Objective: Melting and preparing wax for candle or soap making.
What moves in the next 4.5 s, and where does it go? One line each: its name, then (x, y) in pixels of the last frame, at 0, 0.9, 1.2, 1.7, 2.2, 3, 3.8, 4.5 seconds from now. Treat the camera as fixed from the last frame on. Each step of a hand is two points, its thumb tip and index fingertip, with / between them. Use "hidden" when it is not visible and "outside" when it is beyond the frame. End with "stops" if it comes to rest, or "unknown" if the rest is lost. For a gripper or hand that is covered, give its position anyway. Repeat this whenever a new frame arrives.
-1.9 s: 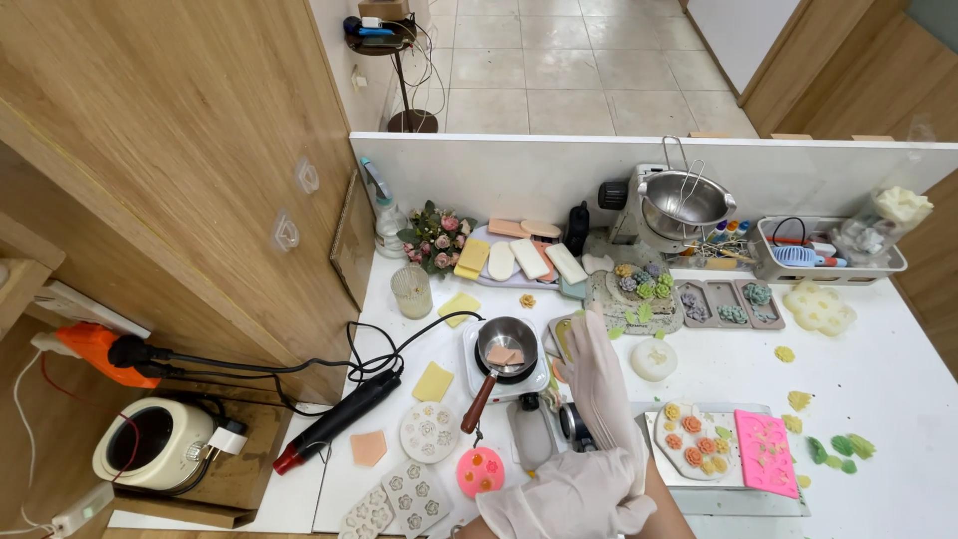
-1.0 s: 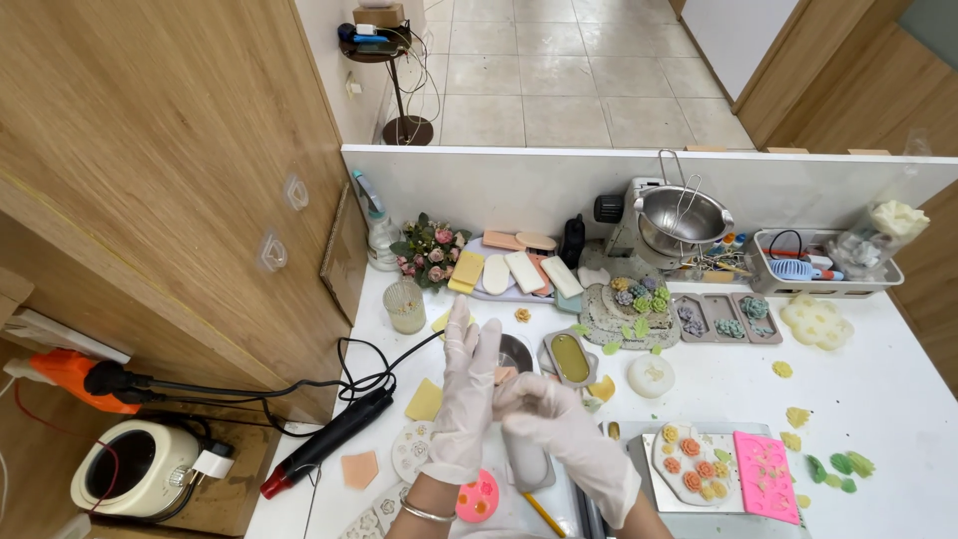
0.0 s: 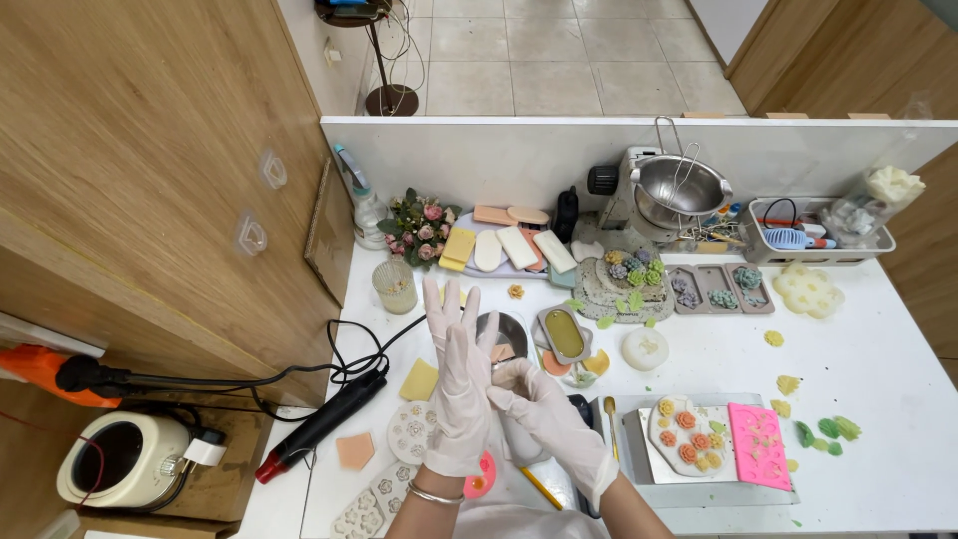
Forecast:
yellow-handled stirring tool: (539, 487) (539, 487) (539, 487) (539, 487) (539, 487) (544, 418) (507, 360) (505, 360)
peach wax piece: (497, 352) (497, 352) (497, 352) (497, 352) (497, 352) (497, 352) (473, 351) (474, 353)
peach wax piece: (507, 350) (507, 350) (507, 350) (507, 350) (507, 350) (507, 350) (488, 342) (490, 346)
left hand: (453, 327)/(431, 280) (414, 335)/(402, 282) (388, 360)/(381, 330) (448, 432)/(431, 415) (464, 410)/(446, 397) (460, 415)/(444, 401) (467, 416)/(464, 428) (469, 417)/(466, 432)
right hand: (495, 391)/(498, 382) (492, 418)/(492, 433) (560, 393)/(559, 404) (565, 445)/(575, 443) (557, 472)/(564, 472) (552, 434)/(562, 429) (519, 368)/(515, 362) (523, 366)/(511, 358)

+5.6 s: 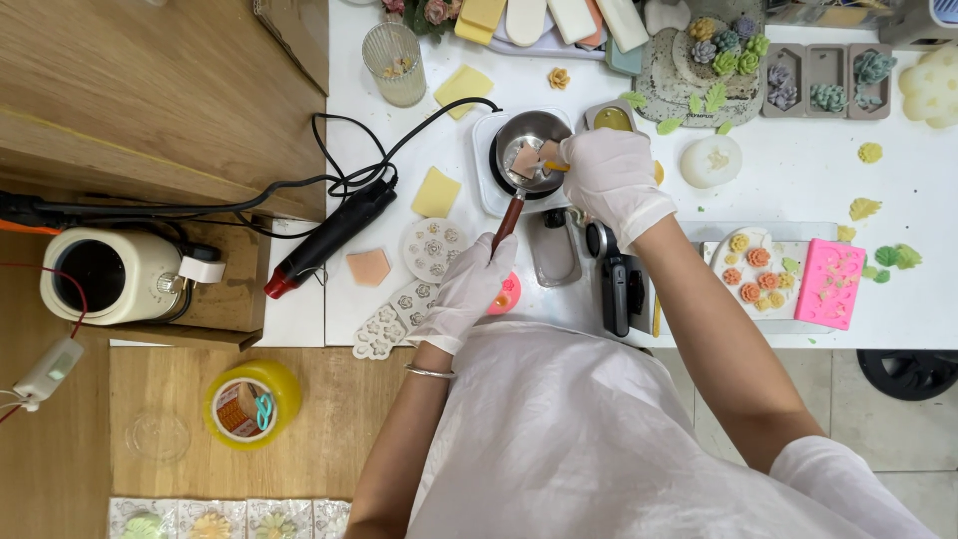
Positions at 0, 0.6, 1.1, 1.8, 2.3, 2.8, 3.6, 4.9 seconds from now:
yellow-handled stirring tool: (555, 165) (547, 161) (549, 157) (551, 150) (550, 155) (547, 149) (542, 147) (535, 148)
peach wax piece: (548, 151) (542, 170) (542, 169) (544, 140) (539, 158) (512, 140) hidden hidden
right hand: (579, 168)/(549, 156) (570, 170)/(563, 167) (567, 165)/(564, 158) (569, 154)/(566, 146) (564, 155)/(568, 150) (561, 152)/(566, 150) (540, 158)/(562, 145) (544, 156)/(558, 148)

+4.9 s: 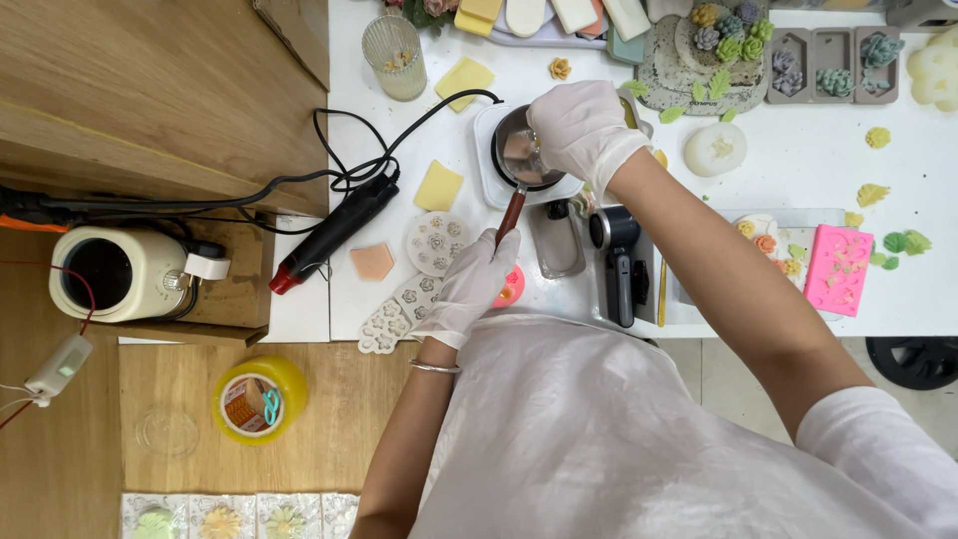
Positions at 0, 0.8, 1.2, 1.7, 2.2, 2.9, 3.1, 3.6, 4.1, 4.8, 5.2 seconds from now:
yellow-handled stirring tool: (536, 141) (538, 144) (541, 143) (563, 131) (558, 132) (544, 144) (549, 143) (544, 147) (537, 138) stops
peach wax piece: (516, 147) (514, 155) (516, 149) (521, 142) (526, 143) (524, 159) (531, 160) (526, 159) (518, 149) (522, 139) (530, 159)
peach wax piece: hidden (522, 171) (531, 169) (537, 163) (541, 161) (509, 147) (534, 134) (544, 158) stops
right hand: (545, 148)/(559, 141) (557, 144)/(561, 137) (561, 144)/(563, 136) (574, 137)/(578, 127) (576, 139)/(566, 129) (567, 141)/(555, 135) (566, 142)/(561, 135) (554, 146)/(559, 135) (549, 139)/(553, 130) (547, 152)/(557, 131) (552, 144)/(555, 134)

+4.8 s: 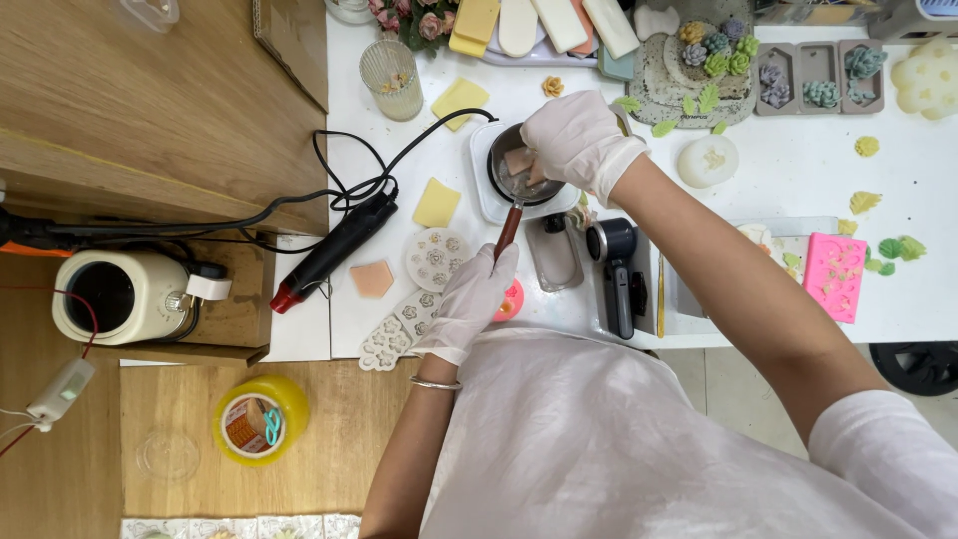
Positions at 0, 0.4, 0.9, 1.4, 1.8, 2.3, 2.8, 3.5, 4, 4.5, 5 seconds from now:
yellow-handled stirring tool: (531, 159) (534, 157) (536, 161) (540, 164) (528, 162) (533, 159) (551, 156) (548, 162) (543, 168) (542, 159) (538, 152)
peach wax piece: (516, 160) (525, 179) (521, 176) (523, 182) (509, 174) (510, 174) (512, 173) (525, 168) (513, 183) (516, 176) (524, 169)
peach wax piece: (536, 172) (537, 173) (538, 173) (543, 175) (540, 174) (537, 172) (539, 176) (525, 191) (533, 190) (538, 171) (520, 147)
right hand: (541, 172)/(551, 152) (546, 165)/(548, 154) (544, 171)/(546, 156) (552, 167)/(553, 156) (549, 162)/(546, 154) (548, 164)/(542, 155) (575, 161)/(560, 149) (570, 167)/(559, 164) (556, 168)/(549, 160) stops

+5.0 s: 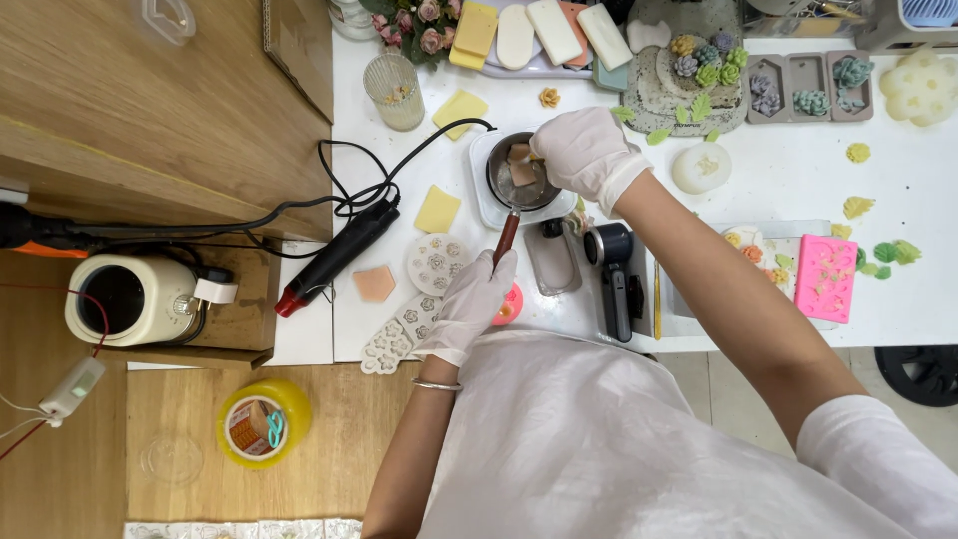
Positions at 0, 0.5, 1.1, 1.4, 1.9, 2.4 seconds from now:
yellow-handled stirring tool: (536, 157) (561, 148) (548, 164) (546, 160) (538, 158) (538, 164)
peach wax piece: (518, 153) (535, 169) (525, 176) (525, 171) (513, 161) (510, 167)
right hand: (553, 169)/(549, 162) (574, 154)/(562, 144) (576, 168)/(563, 164) (571, 166)/(556, 158) (565, 165)/(557, 162) (561, 168)/(555, 165)

